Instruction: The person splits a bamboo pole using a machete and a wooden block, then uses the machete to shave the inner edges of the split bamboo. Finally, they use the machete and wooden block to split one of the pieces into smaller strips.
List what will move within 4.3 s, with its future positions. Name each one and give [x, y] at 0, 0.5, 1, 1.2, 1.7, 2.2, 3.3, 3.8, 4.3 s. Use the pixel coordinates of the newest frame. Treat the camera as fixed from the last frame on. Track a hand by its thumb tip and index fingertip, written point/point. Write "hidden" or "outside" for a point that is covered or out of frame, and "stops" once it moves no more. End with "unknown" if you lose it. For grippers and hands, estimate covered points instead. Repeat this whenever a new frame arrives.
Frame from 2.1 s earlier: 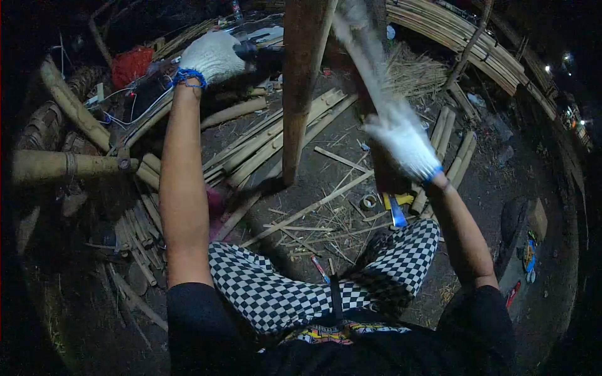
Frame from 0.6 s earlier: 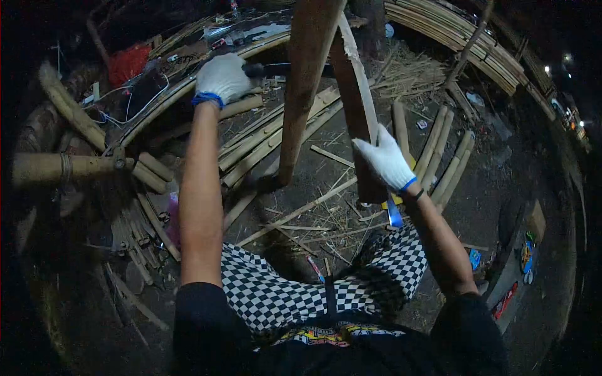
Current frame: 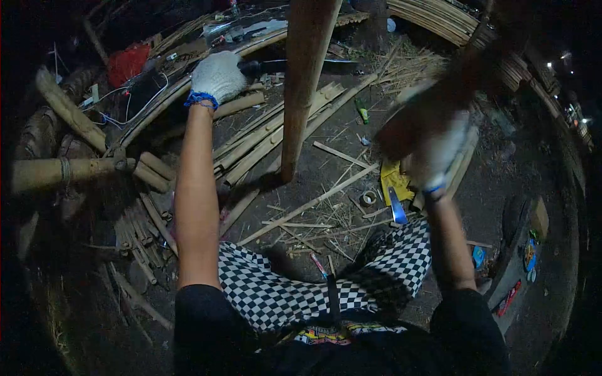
machete: [277, 65] [273, 72] [271, 80] [270, 83] [263, 106] [267, 107] [270, 147] [269, 149] [256, 157]
wooden block: [442, 99] [547, 134] [392, 80] [540, 138] [339, 135] [435, 107] [339, 135] [337, 121] [301, 146]
thick bamboo pole: [303, 80] [298, 80] [289, 78] [296, 77] [283, 88] [289, 85] [294, 82] [292, 78] [249, 91]
left hand: [236, 74]/[234, 66] [228, 74]/[227, 68] [258, 113]/[256, 101] [242, 113]/[241, 98] [233, 121]/[225, 115] [248, 124]/[235, 123] [255, 155]/[248, 159] [256, 154]/[249, 160] [261, 162]/[248, 166]

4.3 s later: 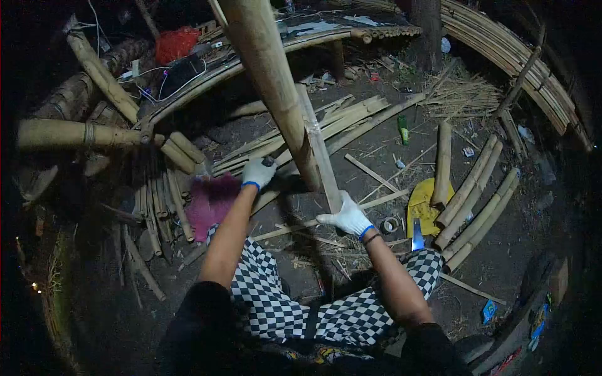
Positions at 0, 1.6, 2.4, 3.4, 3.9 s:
machete: [275, 158] [274, 143] [280, 146] [279, 154] [281, 158]
wooden block: [320, 155] [447, 118] [351, 124] [324, 123] [319, 163]
thick bamboo pole: [277, 89] [287, 81] [289, 96] [290, 99] [286, 94]
left hand: [277, 164]/[265, 165] [264, 156]/[257, 156] [271, 160]/[263, 161] stops
right hand: [323, 217]/[339, 192] [342, 185]/[344, 168] [327, 200]/[339, 188] [322, 191]/[332, 179] [320, 204]/[329, 204]

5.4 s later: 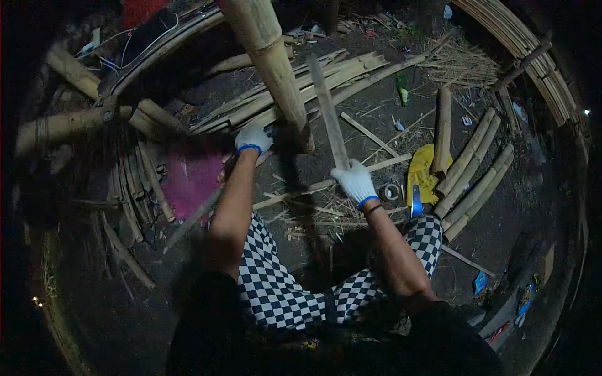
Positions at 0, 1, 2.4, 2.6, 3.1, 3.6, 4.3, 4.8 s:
machete: hidden hidden hidden [327, 138] [332, 127] [321, 152] [324, 156] [318, 154]
wooden block: [330, 122] [325, 182] [315, 188] stops
thick bamboo pole: [273, 61] [288, 58] [292, 61] [291, 64] [286, 64] [287, 52] [272, 51] [290, 56]
split bamboo half: hidden hidden [327, 58] [329, 62] [326, 63] [334, 57] [321, 57] [342, 62]
left hand: [268, 138]/[260, 133] [287, 148]/[276, 144] outside outside outside outside outside outside
right hand: [332, 171]/[343, 168] [312, 168]/[340, 146] [304, 155]/[307, 157] [329, 151]/[334, 152] [350, 133]/[349, 133] [320, 165]/[322, 163] [335, 178]/[339, 171] [305, 168]/[304, 169]

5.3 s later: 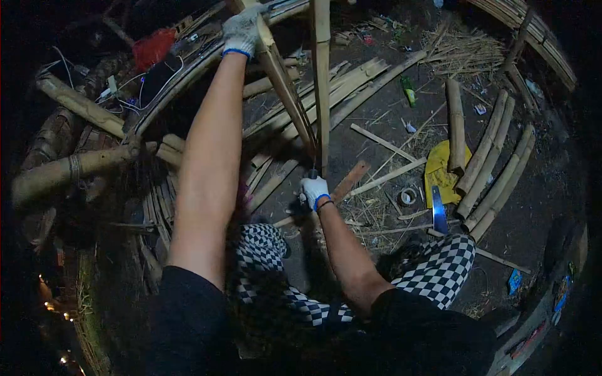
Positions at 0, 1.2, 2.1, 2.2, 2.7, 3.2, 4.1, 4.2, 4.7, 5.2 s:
machete: [313, 162] [376, 173] [391, 162] [394, 162] [417, 155] [438, 130] [494, 158] [505, 165] [506, 161] [498, 157]
thick bamboo pole: [277, 75] [270, 85] [310, 89] [310, 89] [310, 89] hidden hidden hidden hidden hidden
split bamboo half: [322, 70] [431, 231] [431, 231] [431, 231] [437, 216] [463, 134] hidden hidden hidden hidden
thick bamboo pole: [484, 140] [484, 140] [484, 140] [484, 140] [484, 140] [484, 140] [484, 140] [484, 140] [494, 138] [456, 140]
left hand: [256, 13]/[260, 9] [228, 28]/[234, 22] [341, 173]/[324, 152] [364, 203]/[366, 178] [385, 213]/[388, 204] [327, 168]/[319, 148] [441, 217]/[445, 209] [453, 222]/[456, 215] [477, 209]/[477, 209] [435, 164]/[433, 164]
right hand: [302, 181]/[303, 182] [381, 203]/[389, 203] [389, 191]/[397, 192] [392, 189]/[398, 190] [406, 178]/[406, 185] [419, 163]/[424, 163] [480, 159]/[475, 164] [494, 161]/[489, 162] [492, 171]/[491, 177] [483, 162]/[482, 165]

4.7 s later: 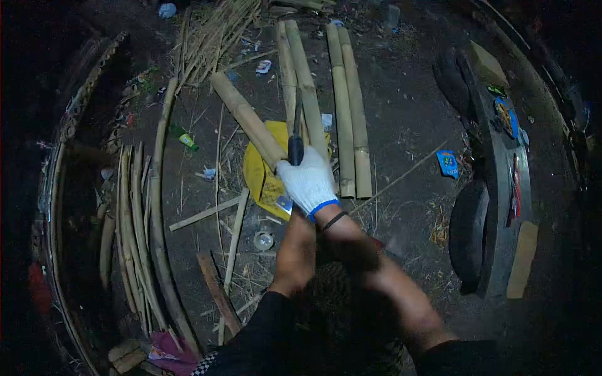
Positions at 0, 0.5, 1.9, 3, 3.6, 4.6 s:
machete: [297, 120] [287, 123] [154, 190] [115, 231] hidden hidden
thick bamboo pole: [289, 85] [260, 127] [154, 140] [69, 211] [86, 215] [93, 179]
left hand: [311, 223]/[318, 213] [234, 213]/[235, 211] [122, 309]/[90, 289] unknown
right hand: [286, 161]/[298, 159] [273, 154]/[277, 157] [130, 228]/[133, 221] [132, 272]/[142, 253] unknown

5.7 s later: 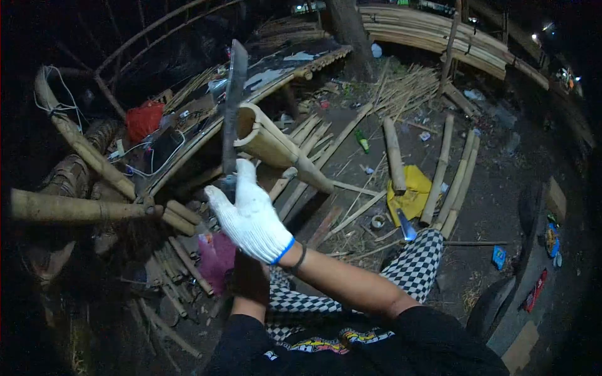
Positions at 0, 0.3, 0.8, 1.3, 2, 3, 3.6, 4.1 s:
machete: [231, 122] [200, 139] [227, 108] [282, 89] [337, 69] [297, 77] [270, 79] [232, 108]
thick bamboo pole: hidden hidden [282, 145] [303, 130] [341, 112] [299, 111] [292, 121] [277, 132]
right hand: [211, 191]/[234, 170] [187, 208]/[204, 188] [233, 183]/[249, 164] [271, 166]/[286, 151] [310, 127]/[313, 127] [280, 119]/[283, 133] [240, 118]/[242, 133] [300, 185]/[316, 158]

